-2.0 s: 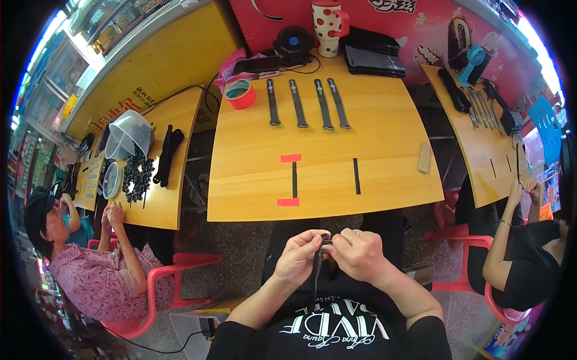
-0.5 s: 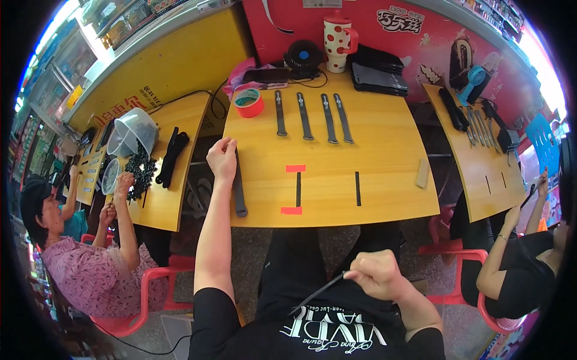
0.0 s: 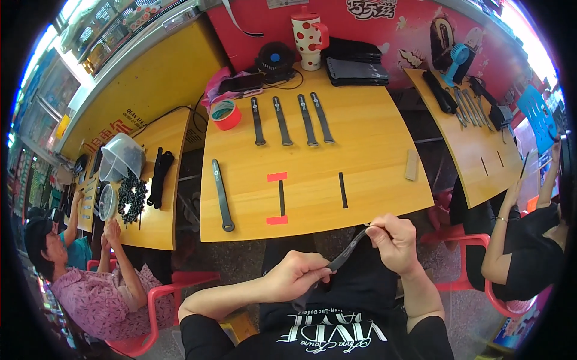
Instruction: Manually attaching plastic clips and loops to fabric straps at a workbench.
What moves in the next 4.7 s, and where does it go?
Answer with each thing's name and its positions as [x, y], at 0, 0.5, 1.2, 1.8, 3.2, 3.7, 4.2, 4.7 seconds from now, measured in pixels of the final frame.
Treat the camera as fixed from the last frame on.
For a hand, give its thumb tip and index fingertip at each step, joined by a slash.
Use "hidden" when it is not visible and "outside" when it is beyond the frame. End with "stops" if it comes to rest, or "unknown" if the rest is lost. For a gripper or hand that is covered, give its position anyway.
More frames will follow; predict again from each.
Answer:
dark grey strap stack with white logo: [222, 195] [222, 195] [222, 195] [222, 195] [319, 248] [316, 245] [321, 245] [322, 253]
dark grey strap with white logo: [347, 252] [357, 137] [346, 114] stops
thin metal pry tool: [366, 225] [385, 176] [383, 176] [387, 175] [329, 236] [328, 241] hidden hidden
left hand: [325, 276]/[329, 277] [357, 123]/[351, 111] [345, 116]/[342, 116] [218, 170]/[205, 176] [314, 239]/[330, 239] [317, 244]/[327, 243] [324, 250]/[331, 251] [317, 260]/[308, 264]
right hand: [368, 227]/[371, 232] [385, 180]/[391, 185] [384, 180]/[390, 186] [387, 178]/[393, 182] [335, 244]/[335, 240] [335, 246]/[335, 245] [334, 249]/[332, 249] [336, 256]/[326, 234]

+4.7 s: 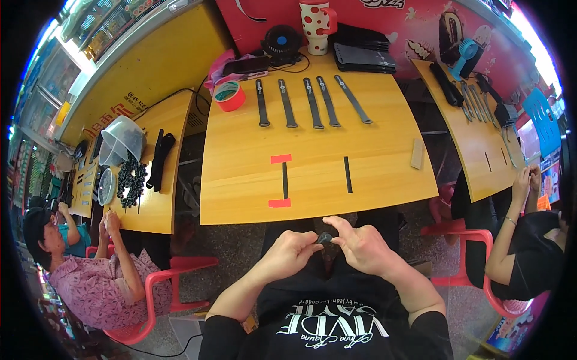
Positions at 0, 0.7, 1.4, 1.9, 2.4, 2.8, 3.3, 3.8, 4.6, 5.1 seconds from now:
dark grey strap stack with white logo: [324, 239] [326, 244] [325, 243] [326, 235] [332, 241] [333, 241] [317, 282] [316, 286] [315, 289] [269, 247]
left hand: [319, 246]/[309, 250] [320, 249]/[323, 244] [319, 247]/[324, 228] [327, 237]/[330, 226] [326, 248]/[339, 233] [325, 242]/[334, 236] [325, 257]/[330, 259] [324, 260]/[330, 262] [326, 253]/[333, 259] [246, 199]/[256, 206]
right hand: [338, 242]/[329, 220] [332, 248]/[335, 229] [331, 243]/[342, 242] [329, 239]/[337, 243] [332, 245]/[340, 244] [334, 244]/[346, 246] [331, 260]/[345, 258] [331, 269]/[346, 266] [326, 263]/[343, 261] [310, 311]/[328, 307]

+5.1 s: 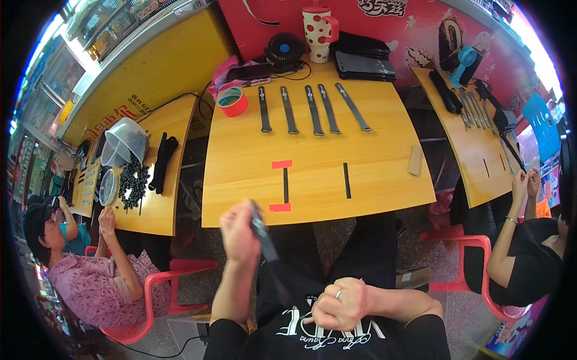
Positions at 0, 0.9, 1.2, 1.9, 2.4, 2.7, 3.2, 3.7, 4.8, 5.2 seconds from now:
dark grey strap stack with white logo: [269, 250] [221, 182] [221, 182] [221, 182] [221, 182] [218, 190] [296, 255] [309, 254] [318, 243] [316, 243]
dark grey strap with white logo: hidden [365, 224] [407, 170] [374, 110] [378, 113] stops
thin metal pry tool: hidden hidden [427, 126] [381, 182] [344, 220] [323, 239] [313, 239] [324, 235] hidden hidden
left hand: [247, 203]/[257, 210] [333, 237]/[343, 213] [389, 209]/[390, 204] [388, 147]/[388, 144] [282, 121]/[280, 124] [218, 162]/[208, 164] [294, 231]/[308, 226] [308, 235]/[321, 232] [321, 247]/[323, 248] [313, 245]/[311, 244]
right hand: [308, 314]/[326, 309] [398, 204]/[398, 213] [429, 128]/[430, 141] [378, 77]/[390, 83] [405, 155]/[409, 158] [328, 247]/[330, 246] [320, 247]/[321, 246] [330, 241]/[332, 240] [336, 251]/[334, 242] [339, 251]/[338, 247]

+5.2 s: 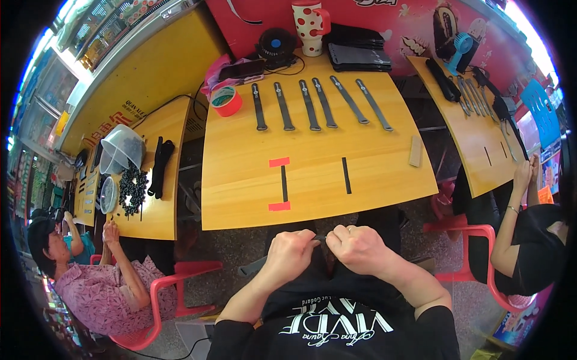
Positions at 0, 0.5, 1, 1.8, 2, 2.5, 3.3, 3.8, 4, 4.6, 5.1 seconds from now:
dark grey strap stack with white logo: [317, 239] [322, 231] [320, 232] [321, 238] [324, 239] [320, 262] [313, 257] [308, 258] [292, 258] [189, 243] [228, 212]
dark grey strap with white logo: hidden hidden hidden hidden hidden hidden hidden hidden hidden [294, 276] [253, 186]
thin metal pry tool: hidden hidden [332, 229] [323, 241] [326, 240] hidden hidden hidden hidden hidden [330, 192]
left hand: [315, 242]/[313, 241] [322, 234]/[321, 230] [321, 237]/[327, 234] [322, 240]/[324, 240] [324, 243]/[327, 240] [317, 246]/[329, 239] [306, 246]/[317, 250] [305, 253]/[312, 257] [286, 238]/[294, 244] [161, 209]/[164, 203] [252, 172]/[249, 175]
right hand: [342, 247]/[340, 243] [317, 244]/[322, 245] [337, 232]/[340, 234] [327, 242]/[338, 243] [327, 244]/[340, 242] [327, 246]/[344, 248] [314, 271]/[333, 264] [315, 264]/[331, 266] [306, 290]/[324, 285] [314, 270]/[339, 266] [319, 199]/[335, 203]

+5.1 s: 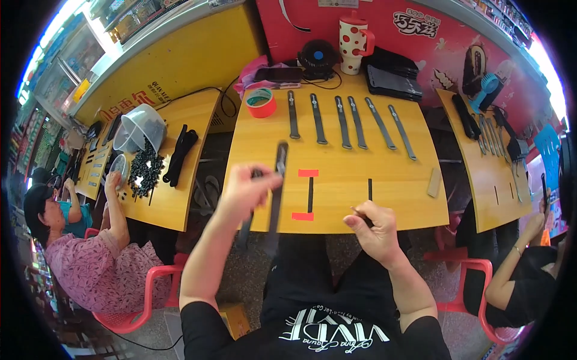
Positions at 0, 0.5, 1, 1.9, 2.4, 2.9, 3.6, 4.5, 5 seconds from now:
dark grey strap stack with white logo: [248, 216] [244, 126] [328, 292] [334, 289] [349, 255] [346, 247] [346, 257] [349, 250] [349, 250]
dark grey strap with white logo: [277, 193] [260, 149] stops
thin metal pry tool: [355, 211] [363, 218] [358, 253] [362, 250] [359, 254] [352, 247] [353, 256] [360, 246] [360, 248]
left hand: [279, 179]/[275, 182] [259, 130]/[243, 133] [346, 256]/[360, 244] [351, 243]/[367, 248] [351, 252]/[357, 262] [343, 248]/[345, 243] [341, 261]/[345, 258] [352, 249]/[361, 250] [351, 251]/[362, 251]
right hand: [344, 217]/[358, 222] [355, 223]/[367, 225] [360, 260]/[358, 252] [374, 268]/[374, 258] [370, 262]/[375, 258] [362, 260]/[367, 256] [369, 264]/[373, 258] [367, 258]/[368, 246] [369, 261]/[369, 247]

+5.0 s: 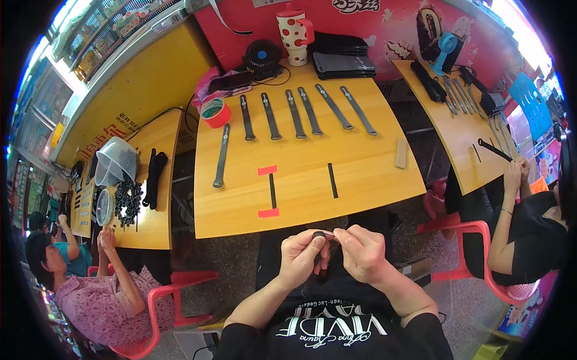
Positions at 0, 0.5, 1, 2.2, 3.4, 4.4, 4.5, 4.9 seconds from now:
dark grey strap stack with white logo: [319, 237] [323, 241] [324, 246] [321, 283] [319, 257] [220, 209] [223, 213] [235, 209]
dark grey strap with white logo: hidden hidden hidden hidden hidden [415, 79] [412, 71] [416, 98]
left hand: [321, 237]/[333, 236] [327, 242]/[334, 241] [325, 244]/[333, 245] [320, 257]/[326, 263] [314, 201]/[320, 211] [199, 137]/[206, 153] [204, 147]/[211, 163] [216, 152]/[223, 164]
right hand: [343, 244]/[338, 230] [347, 249]/[336, 234] [345, 246]/[340, 237] [327, 262]/[343, 260] [321, 217]/[340, 216] [444, 59]/[442, 64] [435, 54]/[434, 59] [449, 81]/[450, 82]

